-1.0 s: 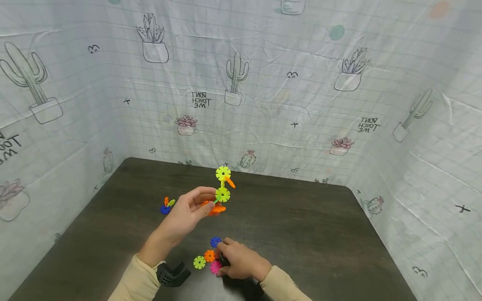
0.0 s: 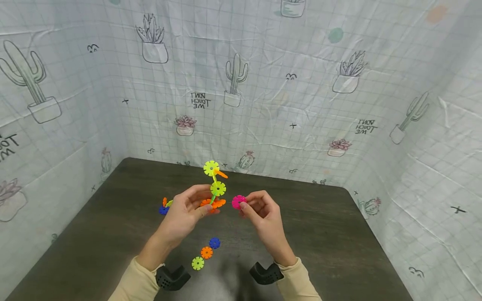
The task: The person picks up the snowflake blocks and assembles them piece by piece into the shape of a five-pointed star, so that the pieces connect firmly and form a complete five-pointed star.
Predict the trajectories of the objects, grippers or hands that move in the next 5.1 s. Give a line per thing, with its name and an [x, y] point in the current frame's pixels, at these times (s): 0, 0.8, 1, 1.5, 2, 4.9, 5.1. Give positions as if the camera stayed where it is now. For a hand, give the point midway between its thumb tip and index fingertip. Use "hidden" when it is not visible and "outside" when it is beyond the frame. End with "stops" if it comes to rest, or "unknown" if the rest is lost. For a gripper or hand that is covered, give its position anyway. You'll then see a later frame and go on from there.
lime and orange snowflake block assembly: [218, 189] [223, 191] [224, 191] [223, 190] [222, 192] [194, 192] [196, 192]
pink snowflake block: [239, 202] [237, 201] [236, 202] [234, 202] [231, 203] [206, 202] [208, 202]
left hand: [223, 197] [228, 199] [227, 200] [226, 198] [226, 199] [211, 193] [212, 194]

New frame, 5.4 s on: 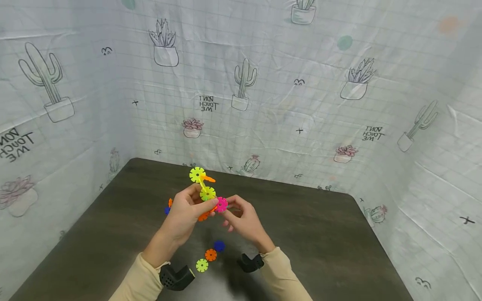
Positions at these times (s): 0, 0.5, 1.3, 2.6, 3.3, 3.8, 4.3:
lime and orange snowflake block assembly: [208, 194] [216, 193] [219, 196] [217, 199] [220, 200] [219, 198] [222, 190]
pink snowflake block: [221, 204] [229, 204] [233, 206] [230, 210] [233, 210] [231, 209] [235, 202]
left hand: [224, 197] [230, 197] [232, 199] [235, 202] [236, 203] [236, 200] [237, 204]
right hand: [229, 207] [263, 210] [261, 214] [259, 214] [259, 215] [258, 215] [262, 209]

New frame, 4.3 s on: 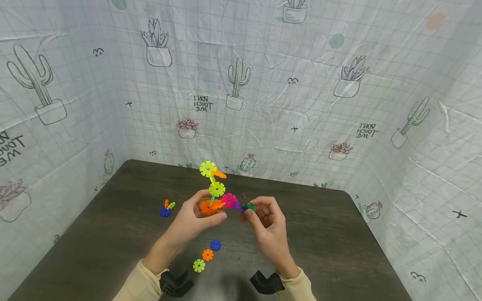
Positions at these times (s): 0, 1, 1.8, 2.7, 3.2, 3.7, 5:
lime and orange snowflake block assembly: [217, 189] [212, 191] [208, 190] [214, 187] [217, 183] [223, 180] [221, 180]
pink snowflake block: [230, 201] [225, 201] [219, 199] stops
green, purple and brown snowflake block cluster: [249, 208] [243, 206] [235, 207] [236, 212] [235, 215] [232, 217] [229, 214]
blue snowflake block: [215, 246] [215, 246] [218, 245] [237, 187] [237, 192] [237, 195] [233, 196]
right hand: [257, 207] [253, 205] [225, 244] [250, 184] [249, 188] [250, 192] [246, 196]

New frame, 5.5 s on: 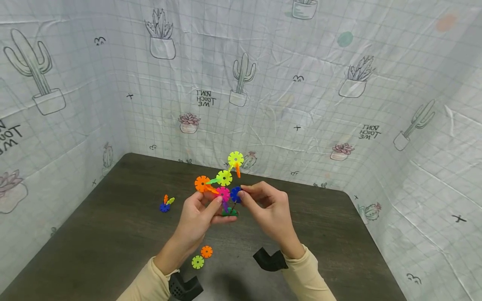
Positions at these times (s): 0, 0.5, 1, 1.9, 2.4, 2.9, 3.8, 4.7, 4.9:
lime and orange snowflake block assembly: [224, 178] [220, 177] [223, 178] [204, 168] [198, 166] [195, 165] [190, 172] [199, 178] [203, 181]
pink snowflake block: [223, 194] [219, 194] [222, 194] [204, 185] [197, 183] [195, 182] [202, 184] [205, 191] [208, 193]
green, purple and brown snowflake block cluster: [230, 212] [227, 211] [229, 211] [211, 204] [203, 202] [201, 203] [219, 196] [223, 209] [225, 215]
blue snowflake block: [236, 194] [233, 194] [236, 195] [221, 186] [214, 184] [211, 183] [213, 176] [224, 187] [228, 191]
orange, lime and green snowflake block cluster: hidden hidden hidden hidden hidden hidden [230, 186] [251, 186] [258, 187]
left hand: [231, 198] [228, 198] [230, 198] [213, 188] [205, 184] [203, 184] [219, 186] [230, 191] [234, 195]
right hand: [249, 193] [246, 194] [248, 194] [241, 179] [218, 179] unknown

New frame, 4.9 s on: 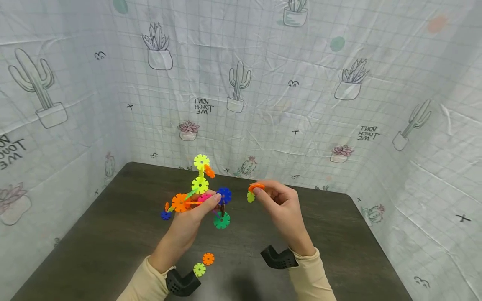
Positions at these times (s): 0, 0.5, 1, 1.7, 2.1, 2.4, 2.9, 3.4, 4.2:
lime and orange snowflake block assembly: [200, 186] [212, 189] [218, 195] [216, 196] [214, 197] [214, 197] [216, 189] [222, 172] [210, 170]
pink snowflake block: [205, 198] [214, 204] [218, 210] [216, 210] [214, 211] [214, 211] [211, 204] [214, 188] [198, 182]
green, purple and brown snowflake block cluster: [221, 219] [226, 230] [225, 237] [223, 237] [221, 238] [221, 237] [215, 231] [211, 208] [190, 199]
blue snowflake block: [224, 196] [235, 205] [237, 217] [235, 216] [233, 218] [233, 218] [229, 212] [228, 197] [211, 192]
orange, lime and green snowflake block cluster: [255, 191] [256, 201] [256, 211] [254, 209] [251, 209] [249, 209] [248, 206] [247, 198] [230, 198]
left hand: [230, 199] [237, 207] [237, 217] [239, 218] [239, 218] [238, 218] [236, 202] [238, 202] [225, 191]
right hand: [261, 190] [270, 205] [271, 213] [264, 209] [261, 209] [259, 210] [259, 207] [259, 199] [246, 201]

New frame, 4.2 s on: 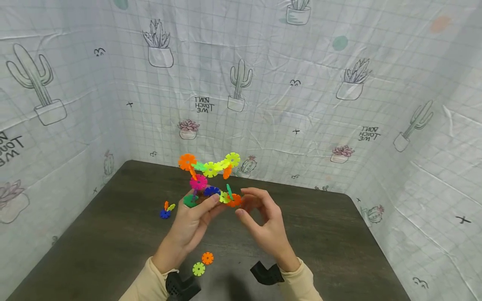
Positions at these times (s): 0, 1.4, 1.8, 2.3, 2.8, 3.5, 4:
lime and orange snowflake block assembly: [211, 170] [224, 173] [237, 179] [236, 179] [239, 175] [242, 192] [244, 184]
pink snowflake block: [199, 182] [209, 182] [221, 185] [220, 182] [223, 175] [230, 185] [231, 180]
green, purple and brown snowflake block cluster: [191, 200] [195, 198] [205, 199] [203, 195] [205, 185] [211, 183] [211, 182]
blue snowflake block: [212, 192] [218, 195] [228, 199] [225, 198] [224, 191] [225, 200] [227, 196]
orange, lime and green snowflake block cluster: [231, 198] [235, 206] [243, 212] [237, 215] [233, 210] [226, 220] [231, 216]
orange snowflake block: [208, 258] [247, 211] [254, 204] [248, 199] [246, 197] stops
left hand: [226, 192] [227, 192] [237, 194] [231, 190] [233, 191] [236, 197] [238, 199]
right hand: [247, 202] [249, 217] [265, 199] [260, 198] [255, 196] stops

